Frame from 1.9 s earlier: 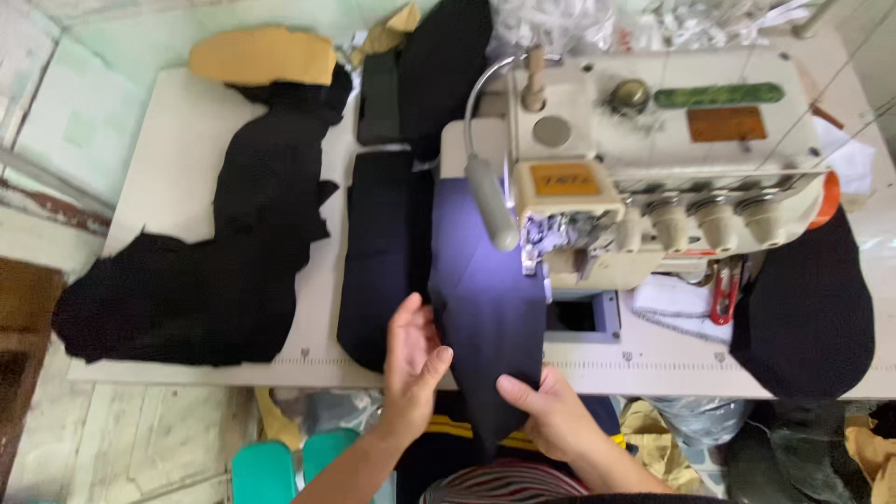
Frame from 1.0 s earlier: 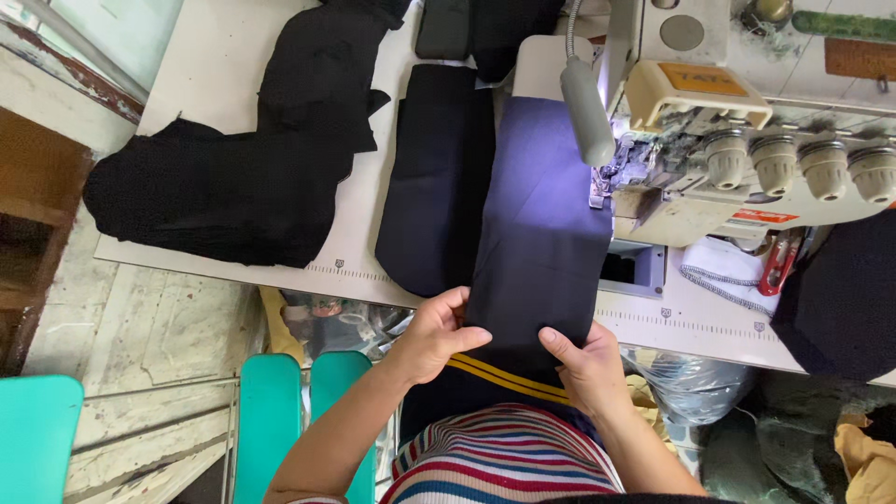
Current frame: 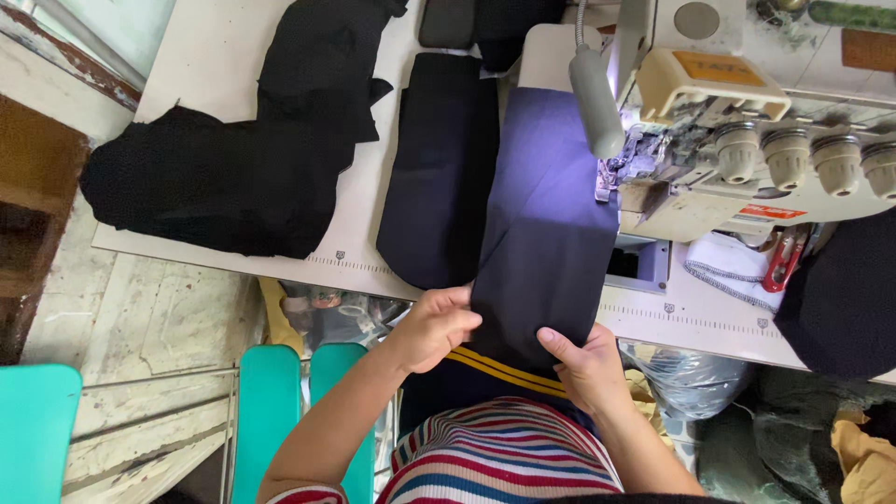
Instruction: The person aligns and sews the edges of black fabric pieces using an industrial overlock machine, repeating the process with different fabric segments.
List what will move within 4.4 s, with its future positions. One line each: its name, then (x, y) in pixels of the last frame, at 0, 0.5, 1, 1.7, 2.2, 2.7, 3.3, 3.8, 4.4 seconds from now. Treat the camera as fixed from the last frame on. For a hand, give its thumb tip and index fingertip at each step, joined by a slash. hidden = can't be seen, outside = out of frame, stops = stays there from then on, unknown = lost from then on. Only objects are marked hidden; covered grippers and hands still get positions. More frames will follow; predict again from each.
layered black fabric piece: (546, 231) (546, 233) (544, 233) (547, 228) (546, 229) (549, 233) (546, 234) (541, 232) (541, 188)
left hand: (482, 321)/(502, 305) (484, 335)/(499, 306) (485, 331)/(493, 305) (523, 348)/(526, 350) (526, 355)/(532, 355) (498, 354)/(490, 329) (496, 342)/(491, 339) (488, 337)/(479, 343) (493, 279)/(499, 260)
right hand: (543, 334)/(540, 319) (537, 349)/(536, 335) (523, 360)/(511, 336) (517, 363)/(507, 360) (517, 378)/(513, 345) (541, 356)/(518, 327) (535, 354)/(504, 338) (524, 358)/(490, 366) (531, 292)/(501, 287)

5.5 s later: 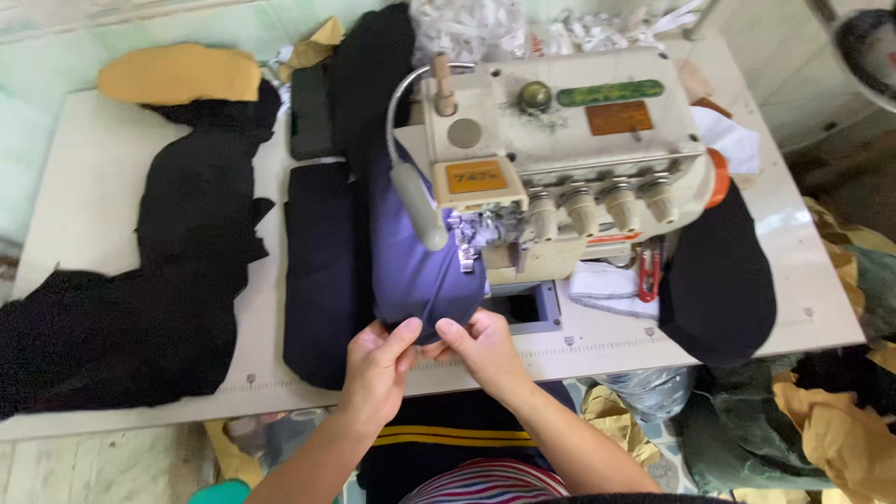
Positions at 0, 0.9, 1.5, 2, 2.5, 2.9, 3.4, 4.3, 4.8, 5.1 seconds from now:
layered black fabric piece: (423, 252) (424, 258) (423, 260) (421, 263) (411, 264) (410, 264) (412, 263) (416, 258) (402, 224) (402, 271)
left hand: (415, 324)/(408, 328) (403, 323)/(402, 335) (430, 333)/(419, 369) (441, 318)/(433, 353) (422, 319)/(428, 309) (424, 317)/(424, 314) (423, 320)/(427, 316) (448, 309)/(455, 303) (440, 269)/(443, 266) (418, 244)/(405, 241)
right hand: (440, 324)/(432, 334) (424, 329)/(422, 342) (451, 322)/(460, 343) (457, 320)/(456, 338) (447, 325)/(443, 327) (440, 329)/(435, 332) (442, 326)/(436, 337) (450, 325)/(449, 357) (463, 317)/(452, 322) (475, 320)/(463, 323)

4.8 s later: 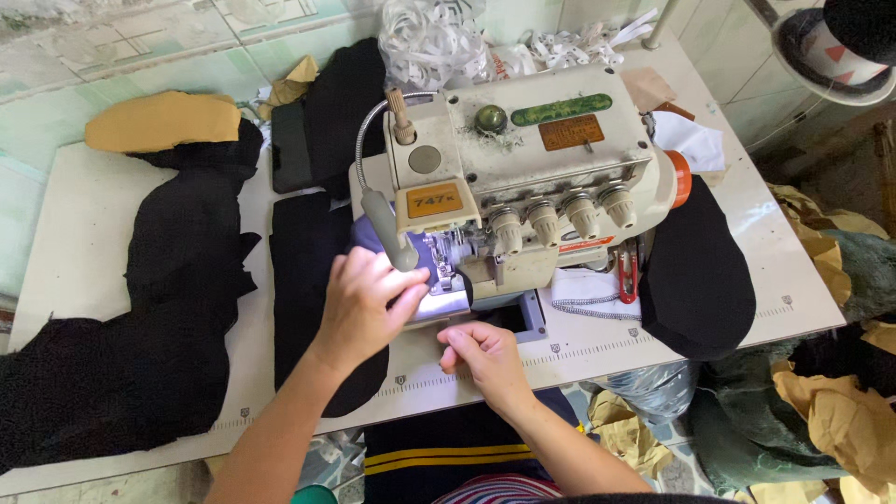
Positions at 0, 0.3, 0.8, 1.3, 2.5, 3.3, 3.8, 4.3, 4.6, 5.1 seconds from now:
layered black fabric piece: (378, 245) (384, 291) (448, 324) (361, 347) hidden hidden hidden hidden hidden hidden
oval black fabric piece: (697, 270) (697, 270) (697, 270) (697, 270) (696, 262) (699, 262) (518, 383) (317, 323) (331, 321) (319, 313)
left hand: (419, 286)/(421, 282) (397, 263)/(385, 262) (460, 314)/(460, 295) (344, 302)/(347, 288) (366, 389)/(356, 367) (598, 381)/(605, 377) (534, 357)/(541, 353) (310, 262)/(279, 274) (312, 256)/(319, 227) (301, 359)/(305, 338)
right hand: (448, 330)/(438, 337) (461, 333)/(450, 337) (465, 341)/(458, 355) (480, 339)/(470, 340) (668, 302)/(676, 303) (694, 302)/(690, 302) (482, 473)/(497, 476) (321, 445)/(325, 431) (373, 409)/(376, 401) (325, 437)/(324, 400)

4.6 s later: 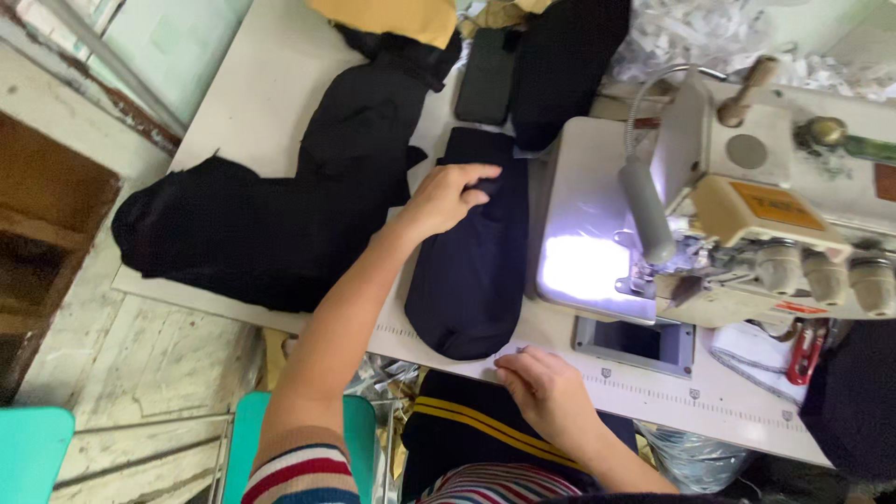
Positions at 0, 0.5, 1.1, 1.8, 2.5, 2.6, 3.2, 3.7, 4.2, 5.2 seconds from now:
oval black fabric piece: (469, 266) (475, 257) (477, 260) (473, 260) (473, 260) (472, 259) (471, 258) (471, 260) (470, 262) (469, 317)
long black fabric panel: (483, 144) (483, 144) (483, 144) (483, 144) (483, 144) (483, 144) (483, 144) (483, 144) (484, 148) (474, 277)
left hand: (482, 196)/(500, 170) (440, 292)/(453, 275) (469, 328)/(457, 326) (461, 348)/(454, 336) (460, 358)/(455, 347) (460, 355)/(454, 347) (453, 333)/(449, 348) (458, 325)/(453, 330) (463, 344)/(461, 340) (503, 404)/(515, 349)
right hand: (498, 372)/(500, 366) (440, 376)/(452, 342) (492, 389)/(489, 372) (495, 387)/(490, 371) (495, 386)/(491, 371) (495, 386)/(491, 371) (496, 387)/(492, 371) (488, 398)/(472, 372) (486, 393)/(470, 368) (485, 356)/(481, 332)

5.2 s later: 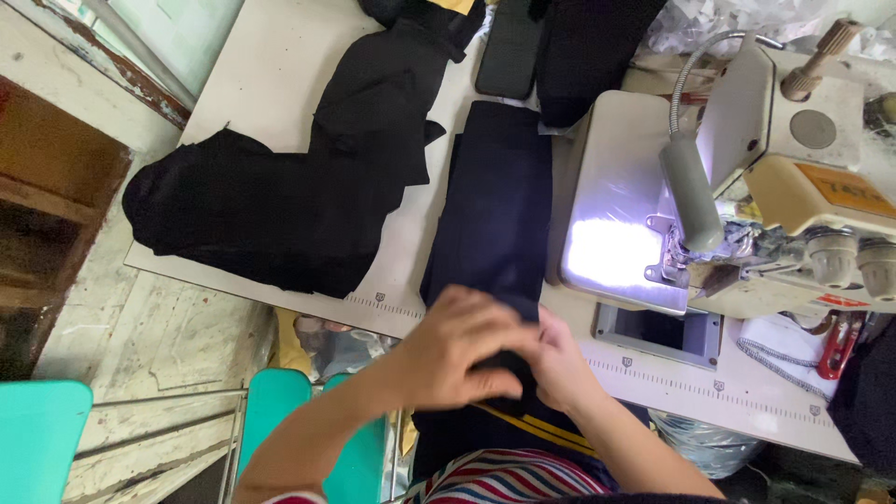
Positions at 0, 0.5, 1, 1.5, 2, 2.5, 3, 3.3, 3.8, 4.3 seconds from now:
oval black fabric piece: (487, 301) (517, 384) (585, 297) (571, 295) (568, 294) (557, 303) (536, 292) (520, 314) (542, 328) (583, 418)
long black fabric panel: (490, 259) (525, 400) (585, 300) (571, 299) (569, 299) (568, 313) (616, 353) outside outside outside
long black fabric panel: hidden (514, 209) (514, 209) (514, 209) (514, 209) (514, 209) (514, 209) (514, 209) (514, 209) (508, 230)
left hand: (521, 391)/(535, 335) (494, 371)/(491, 348) (600, 245)/(608, 222) (576, 234)/(576, 178) (574, 235)/(577, 185) (570, 247)/(558, 249) (517, 232)/(526, 209) (478, 248)/(487, 226) (500, 277)/(508, 272) (520, 311)/(509, 280)
right hand: (501, 340)/(496, 316) (536, 400)/(546, 410) (565, 339)/(550, 329) (567, 338)/(554, 324) (589, 322)/(559, 322) (599, 334)/(558, 319) (682, 362)/(645, 333) outside outside (590, 418)/(551, 414)

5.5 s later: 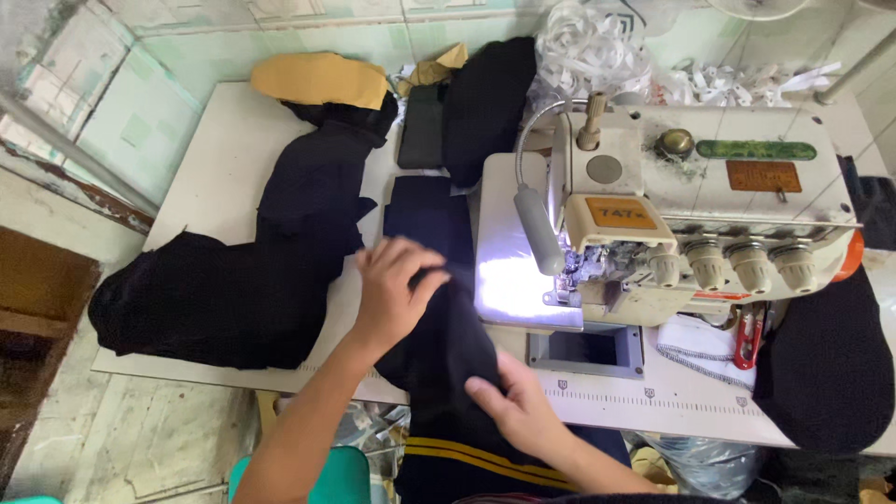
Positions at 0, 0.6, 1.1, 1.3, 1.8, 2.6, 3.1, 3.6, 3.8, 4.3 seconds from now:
oval black fabric piece: hidden hidden hidden hidden (582, 395) (518, 352) (523, 359) (507, 360) stops
long black fabric panel: (448, 357) (504, 342) (502, 348) (507, 341) (508, 331) (505, 250) stops
left hand: (446, 271)/(440, 268) (508, 272)/(524, 259) (530, 269)/(523, 244) (526, 248)/(514, 243) (516, 261)/(517, 233) (499, 287)/(527, 281) (529, 291)/(528, 290) (513, 296)/(512, 298) (510, 298)/(509, 301) (518, 302)/(522, 284)
right hand: (470, 381)/(462, 358) (509, 394)/(501, 397) (521, 385)/(513, 382) (528, 367)/(516, 362) (574, 404)/(578, 377) (535, 371)/(534, 364) (550, 388)/(562, 351) (518, 404)/(525, 409) (515, 405)/(513, 402) (516, 408)/(527, 418)

